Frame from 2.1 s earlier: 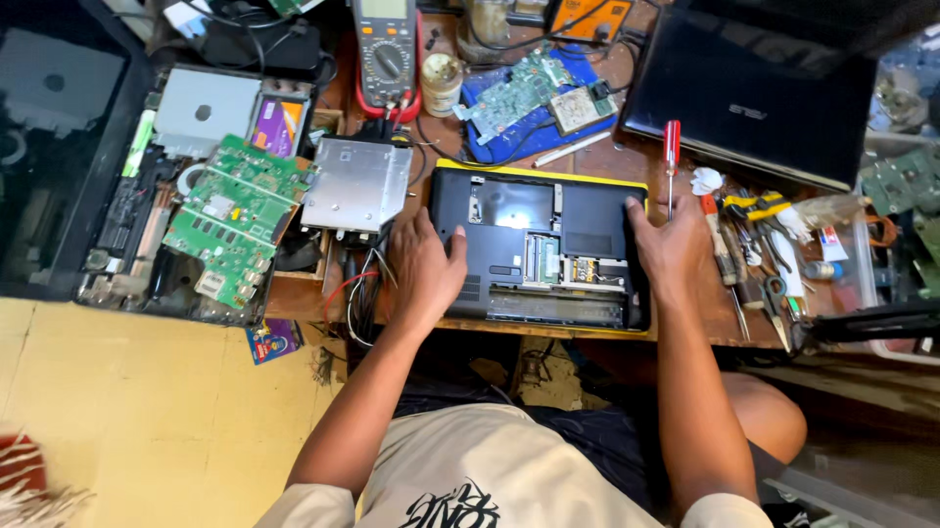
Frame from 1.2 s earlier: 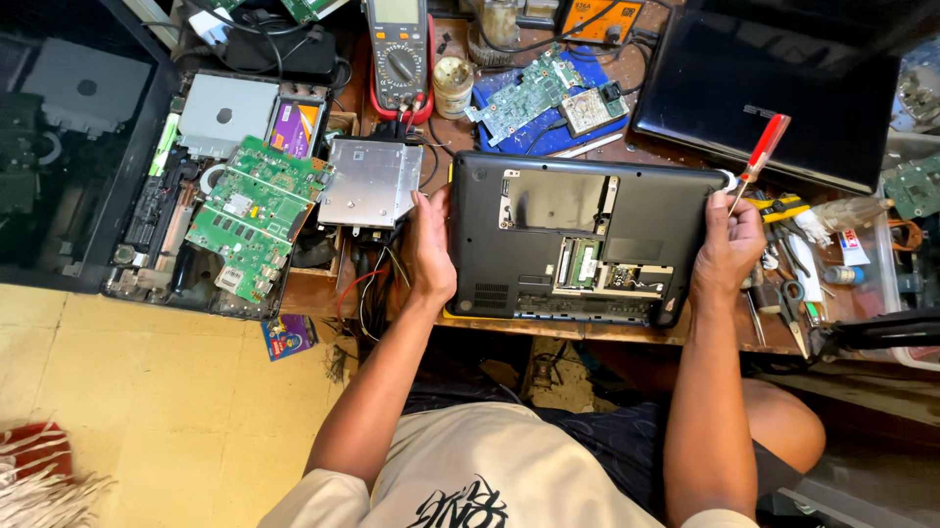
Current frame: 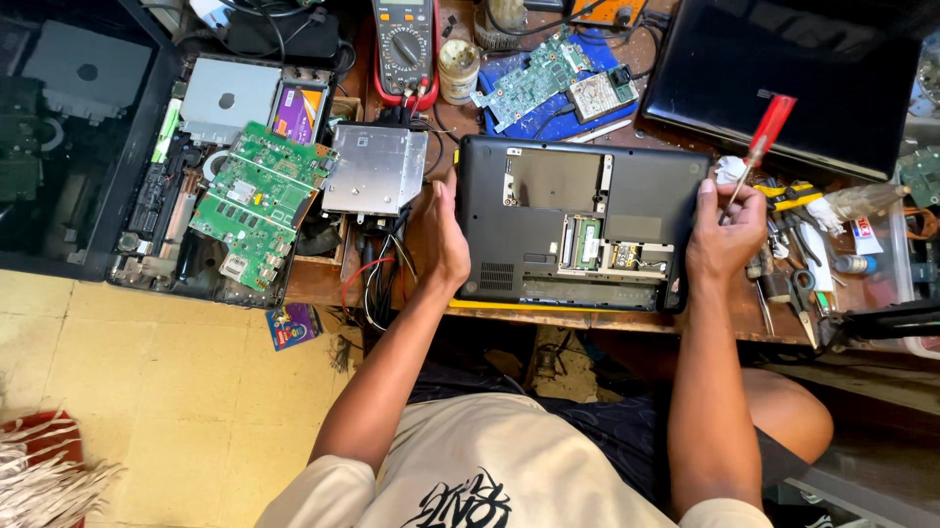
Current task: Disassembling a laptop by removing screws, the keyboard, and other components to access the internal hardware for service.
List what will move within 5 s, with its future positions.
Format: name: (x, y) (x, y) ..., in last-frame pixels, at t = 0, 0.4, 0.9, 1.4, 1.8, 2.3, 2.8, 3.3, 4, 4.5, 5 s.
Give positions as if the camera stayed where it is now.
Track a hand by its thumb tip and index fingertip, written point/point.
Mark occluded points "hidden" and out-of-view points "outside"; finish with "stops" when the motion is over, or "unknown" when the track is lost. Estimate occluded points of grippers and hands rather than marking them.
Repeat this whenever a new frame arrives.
red-handled screwdriver: (755, 154) (819, 170) (786, 162) (698, 156) (737, 138) (521, 149) (503, 165) (482, 168) (484, 153) (485, 141) (474, 170)
left hand: (437, 194)/(455, 167) (437, 204)/(449, 168) (456, 180)/(456, 159) (467, 177)/(466, 170) (458, 191)/(484, 161) (453, 197)/(480, 172) (495, 202)/(509, 204) (482, 208)/(492, 204) (476, 220)/(485, 217) (473, 213)/(486, 215) (472, 206)/(482, 200)
right hand: (711, 183)/(721, 187) (734, 187)/(758, 212) (720, 185)/(749, 211) (675, 189)/(693, 212) (705, 170)/(688, 173) (492, 176)/(490, 185) (470, 180)/(473, 144) (481, 142)/(460, 153) (488, 140)/(467, 151) (491, 140)/(472, 138) (455, 198)/(477, 181)

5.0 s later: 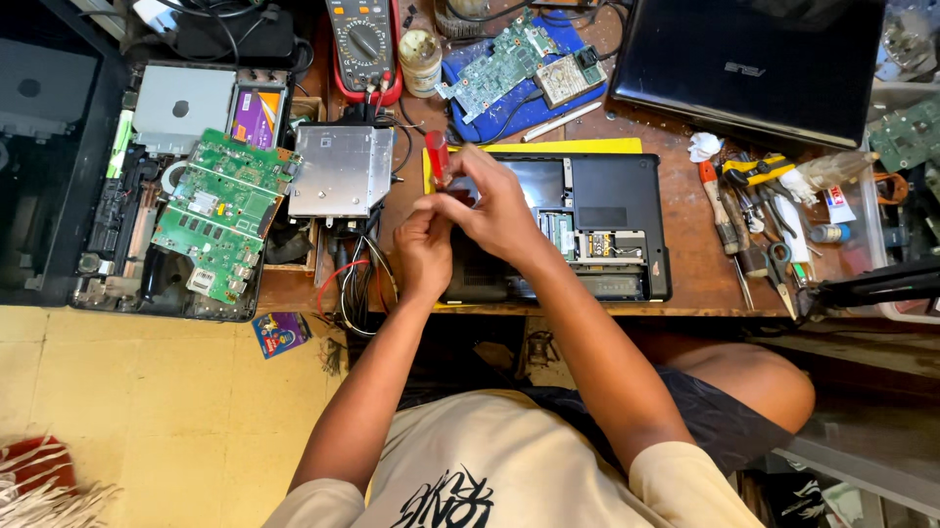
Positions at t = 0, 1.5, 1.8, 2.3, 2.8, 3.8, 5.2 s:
black Compaq laptop with stickers: (555, 227) (548, 225) (547, 226) (565, 226) (556, 228) (547, 223) (565, 188)
red-handled screwdriver: (438, 172) (447, 168) (448, 170) (520, 145) (585, 159) (696, 181) hidden
left hand: (443, 207)/(453, 199) (423, 199)/(437, 170) (421, 199)/(436, 172) (438, 204)/(455, 189) (511, 198)/(522, 219) (463, 194)/(438, 171) (399, 161)/(440, 120)
right hand: (419, 203)/(441, 183) (435, 188)/(433, 195) (442, 191)/(436, 195) (479, 171)/(466, 164) (545, 182)/(538, 169) (648, 197)/(658, 195) (758, 183)/(678, 153)

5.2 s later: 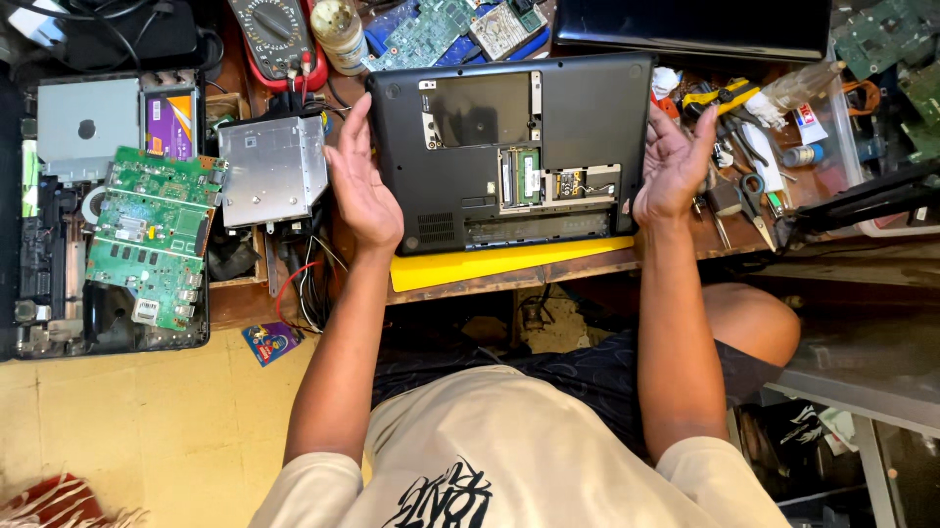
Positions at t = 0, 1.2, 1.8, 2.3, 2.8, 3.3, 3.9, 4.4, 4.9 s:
black Compaq laptop with stickers: (511, 154) (523, 143) (535, 144) (527, 146) (523, 148) (521, 154) (526, 174) (563, 275) (547, 200)
left hand: (325, 152)/(364, 99) (339, 162)/(370, 94) (343, 180)/(369, 109) (340, 185)/(366, 114) (339, 188)/(364, 117) (348, 205)/(352, 120) (348, 216)/(338, 140) (381, 224)/(404, 206) (414, 185)/(369, 149)
right hand: (715, 117)/(631, 95) (776, 113)/(646, 92) (772, 151)/(659, 97) (755, 155)/(663, 102) (726, 144)/(668, 104) (704, 152)/(676, 114) (712, 162)/(689, 132) (748, 226)/(672, 194) (711, 198)/(662, 86)

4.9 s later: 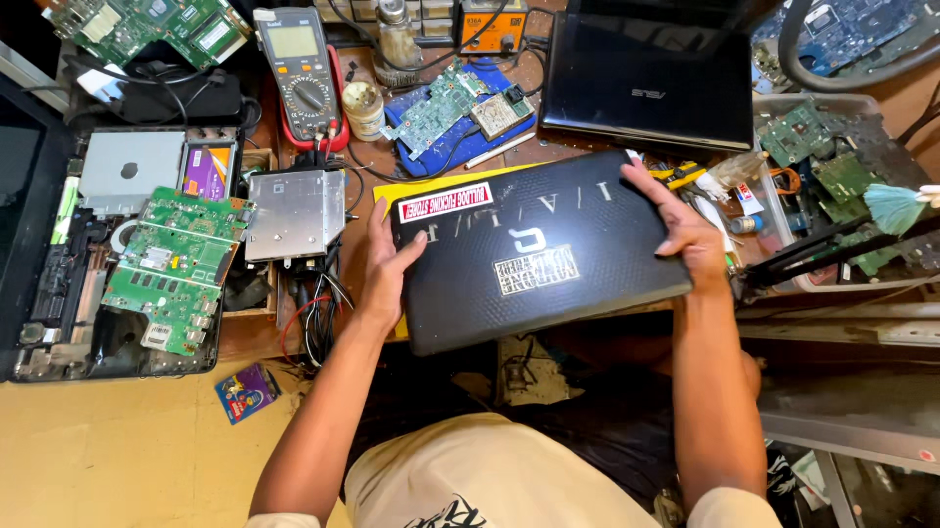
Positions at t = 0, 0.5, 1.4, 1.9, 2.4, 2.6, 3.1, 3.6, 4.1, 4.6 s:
black Compaq laptop with stickers: (536, 249) (499, 246) (500, 250) (500, 248) (500, 246) (502, 248) (503, 245) (496, 218) (493, 211) (494, 221)
left hand: (421, 234)/(381, 203) (414, 220)/(383, 188) (408, 249)/(386, 215) (411, 252)/(388, 217) (396, 243)/(390, 212) (342, 257)/(361, 220) (312, 292)/(359, 237) (399, 275)/(405, 234) (441, 270)/(428, 241) (461, 241)/(425, 199)
right hand: (671, 249)/(627, 163) (567, 236)/(565, 188) (538, 325)/(536, 264) (572, 317)/(593, 254) (575, 311)/(594, 260) (577, 308)/(598, 261) (587, 306)/(608, 256) (620, 79)/(651, 108) (598, 26)/(616, 80) (569, 216)/(583, 198)

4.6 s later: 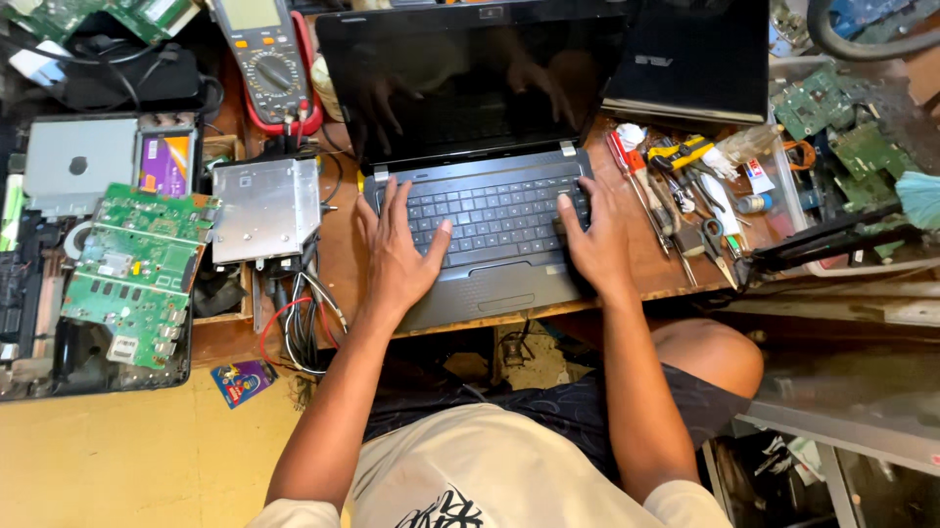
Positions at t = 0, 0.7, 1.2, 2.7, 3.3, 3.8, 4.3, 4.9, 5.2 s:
red-handled screwdriver: (627, 172) (627, 172) (627, 172) (627, 172) (611, 177) (600, 177) stops
left hand: (448, 230)/(408, 184) (460, 239)/(424, 190) (463, 243)/(427, 193) (477, 254)/(453, 208) stops
right hand: (565, 200)/(581, 179) (559, 199)/(578, 179) (561, 202)/(584, 182) (597, 216)/(634, 209) (596, 224)/(629, 220) (606, 218)/(635, 217) (621, 217)/(649, 224) (657, 217)/(658, 218) (661, 219)/(658, 224)

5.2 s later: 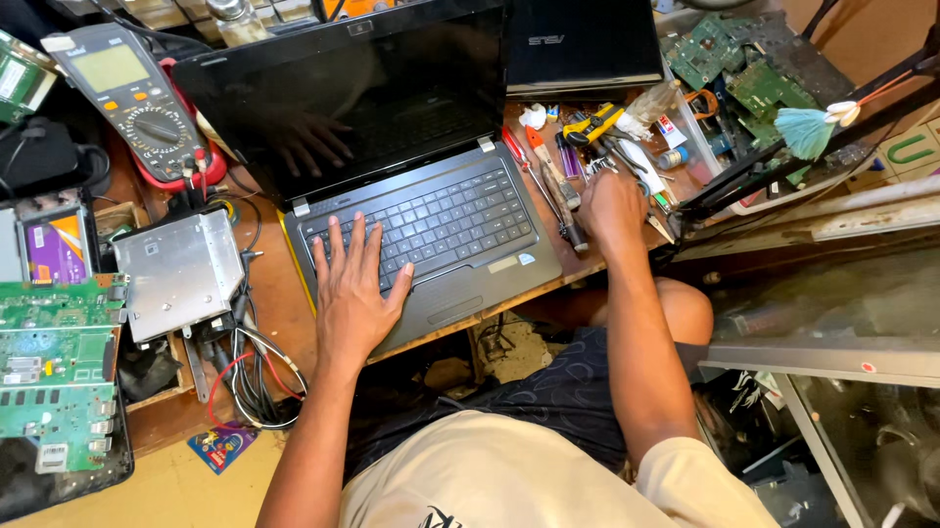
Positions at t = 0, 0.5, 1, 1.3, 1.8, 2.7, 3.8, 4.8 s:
thin metal pry tool: hidden (561, 178) (468, 162) (421, 173) (373, 188) (358, 184) (351, 186) (364, 171)
left hand: (411, 266)/(380, 227) (412, 266)/(379, 228) (330, 258)/(303, 235) (319, 253)/(296, 236) (315, 252)/(297, 237) (311, 253)/(299, 240) stops
right hand: (592, 192)/(591, 198) (574, 170)/(565, 197) (442, 185)/(446, 185) (388, 182)/(396, 185) (341, 207)/(351, 201) (327, 213)/(338, 218) (321, 212)/(333, 214) (334, 186)/(337, 195)

